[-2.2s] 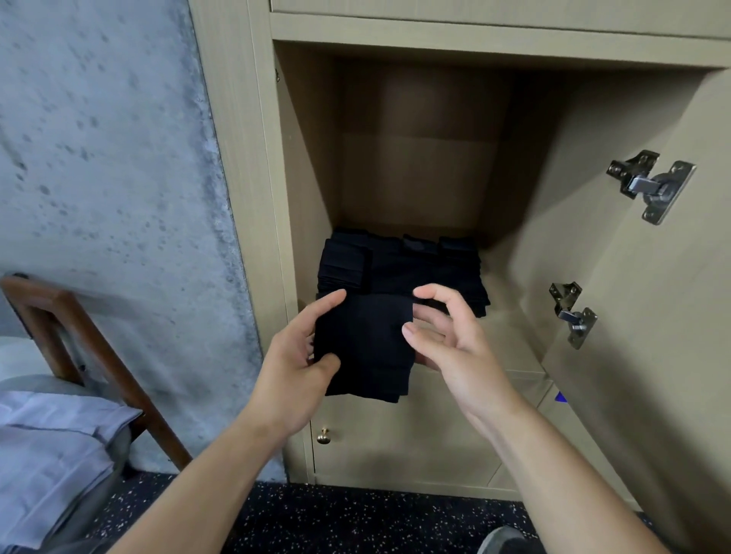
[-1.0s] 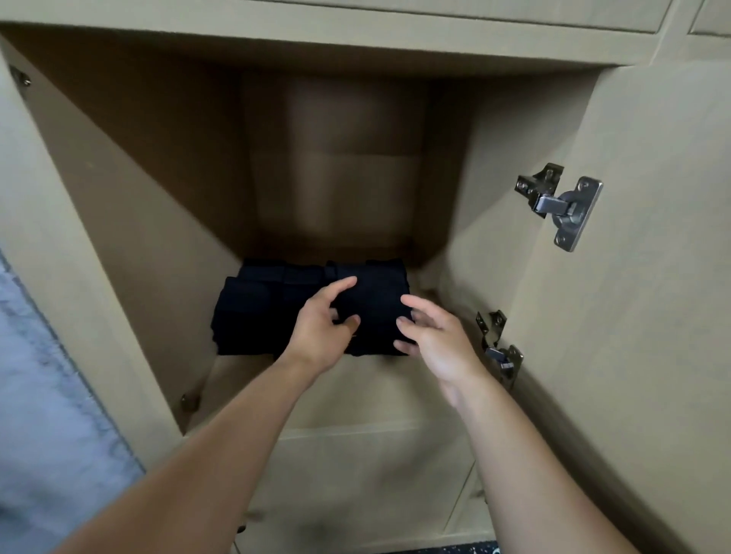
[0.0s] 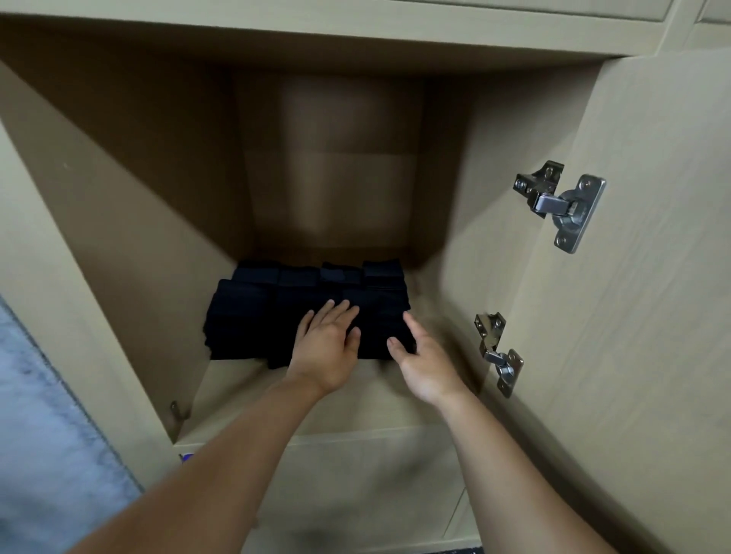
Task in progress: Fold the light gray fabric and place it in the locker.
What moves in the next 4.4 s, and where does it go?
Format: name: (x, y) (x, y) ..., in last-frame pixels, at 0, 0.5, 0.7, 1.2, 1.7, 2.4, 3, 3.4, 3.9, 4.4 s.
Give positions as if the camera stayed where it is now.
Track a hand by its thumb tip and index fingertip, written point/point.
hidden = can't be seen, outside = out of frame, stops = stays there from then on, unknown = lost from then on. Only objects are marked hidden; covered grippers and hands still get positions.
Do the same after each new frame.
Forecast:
black fabric sleeve: hidden hidden hidden hidden hidden hidden hidden outside outside (180, 546)
left hand: (353, 323)/(353, 300) (286, 341)/(286, 298) (212, 389)/(215, 332) outside unknown
right hand: (387, 338)/(404, 309) (316, 344)/(328, 296) (244, 376)/(256, 312) outside outside unknown

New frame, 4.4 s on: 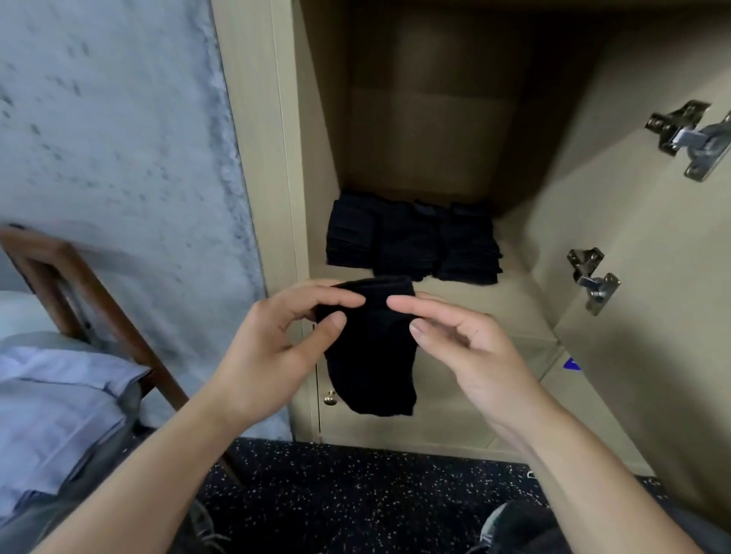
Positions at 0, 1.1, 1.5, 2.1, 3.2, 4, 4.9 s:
black fabric sleeve: (372, 346) (371, 350) (354, 350) (355, 348) (384, 340) (381, 298) (421, 230)
left hand: (341, 319)/(362, 302) (342, 334)/(365, 305) (328, 323)/(343, 288) (333, 332)/(341, 306) (351, 361)/(369, 306) (357, 329)/(360, 273) (403, 230)/(407, 197)
right hand: (409, 328)/(387, 303) (408, 321)/(394, 286) (396, 335)/(375, 307) (402, 329)/(397, 307) (425, 300)/(422, 273) (414, 317)/(411, 269) (444, 239)/(446, 222)

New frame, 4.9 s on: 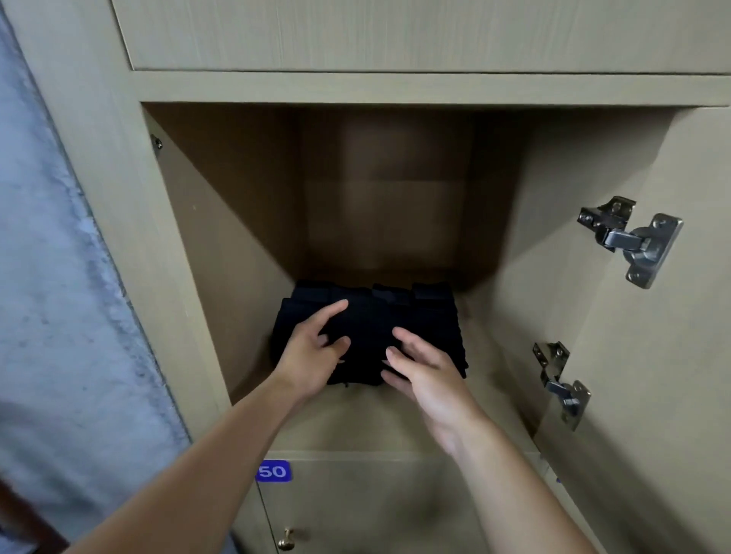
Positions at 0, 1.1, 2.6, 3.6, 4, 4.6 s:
left hand: (345, 337)/(348, 299) (356, 353)/(356, 327) outside outside outside outside/(203, 486)
right hand: (387, 349)/(391, 325) (371, 377)/(380, 338) outside outside outside (332, 481)/(290, 457)

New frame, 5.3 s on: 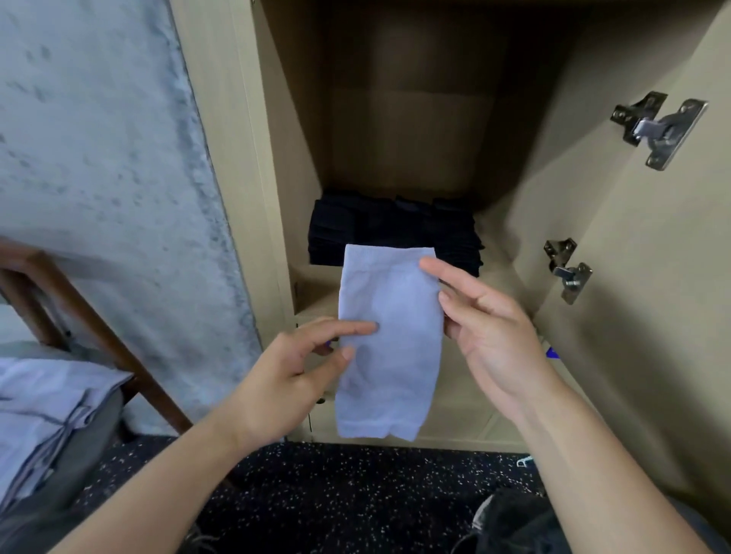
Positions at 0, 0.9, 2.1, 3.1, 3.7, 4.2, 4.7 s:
light gray fabric sleeve: (388, 340) (342, 362) (368, 352) (358, 305) (336, 293) stops
left hand: (354, 349)/(377, 330) (323, 346)/(328, 305) (327, 341)/(326, 282) (327, 321)/(324, 270) (311, 315)/(303, 273) (328, 327)/(330, 295) (337, 335)/(332, 301)
right hand: (438, 297)/(422, 267) (374, 341)/(369, 298) (403, 302)/(394, 301) (381, 317)/(377, 280) (354, 299)/(356, 271) (359, 310)/(359, 281) (361, 311)/(359, 284)

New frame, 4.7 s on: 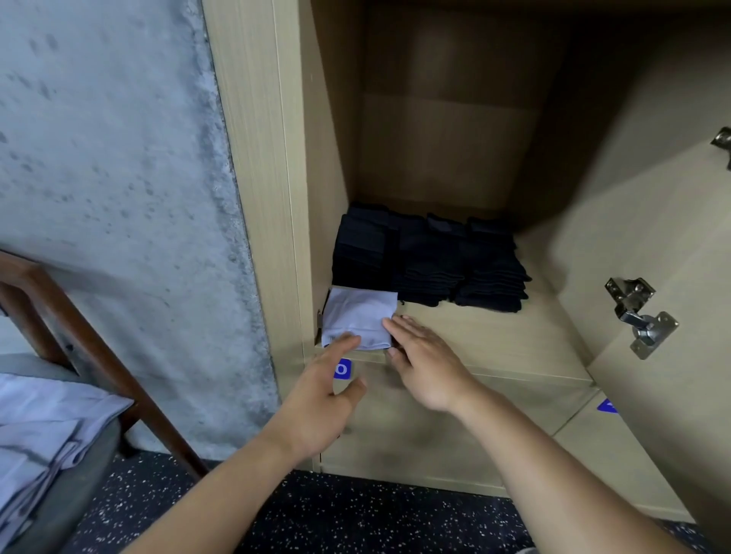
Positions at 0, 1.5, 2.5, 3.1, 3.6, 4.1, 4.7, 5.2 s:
light gray fabric sleeve: hidden hidden outside outside outside (229, 386) (397, 434) (400, 445)
left hand: (364, 375)/(359, 333) (344, 389)/(338, 334) outside/(12, 481) outside outside (209, 396)/(240, 346) (350, 372)/(379, 354) (354, 387)/(381, 379)
right hand: (390, 344)/(388, 313) (376, 383)/(366, 336) (168, 469)/(153, 396) (96, 547)/(75, 463) (207, 490)/(191, 416) (381, 411)/(366, 375) (442, 381)/(425, 366) (431, 371)/(418, 352)

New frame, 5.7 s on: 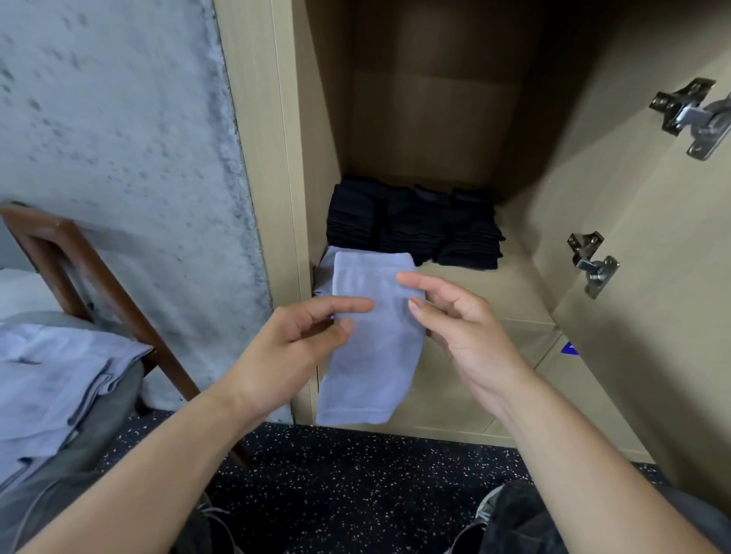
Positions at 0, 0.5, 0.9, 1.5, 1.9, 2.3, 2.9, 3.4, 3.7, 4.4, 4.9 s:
light gray fabric sleeve: (372, 339) (381, 345) (363, 347) (361, 344) (365, 339) (367, 337) (361, 334) (376, 334) (387, 330) (377, 315) (410, 292)
left hand: (360, 320)/(376, 305) (353, 338)/(363, 298) (338, 324)/(341, 290) (332, 326)/(337, 296) (333, 308)/(342, 307) (333, 305)/(343, 309) (322, 309)/(334, 296) (328, 297)/(342, 289) (354, 328)/(351, 297) (348, 316)/(356, 281) (374, 319)/(387, 281)
right hand: (410, 304)/(399, 278) (400, 315)/(394, 278) (388, 333)/(382, 290) (390, 328)/(383, 301) (396, 313)/(391, 304) (399, 308)/(390, 299) (399, 318)/(397, 291) (408, 294)/(406, 289) (419, 287)/(420, 281) (394, 322)/(386, 278) (430, 305)/(433, 268)

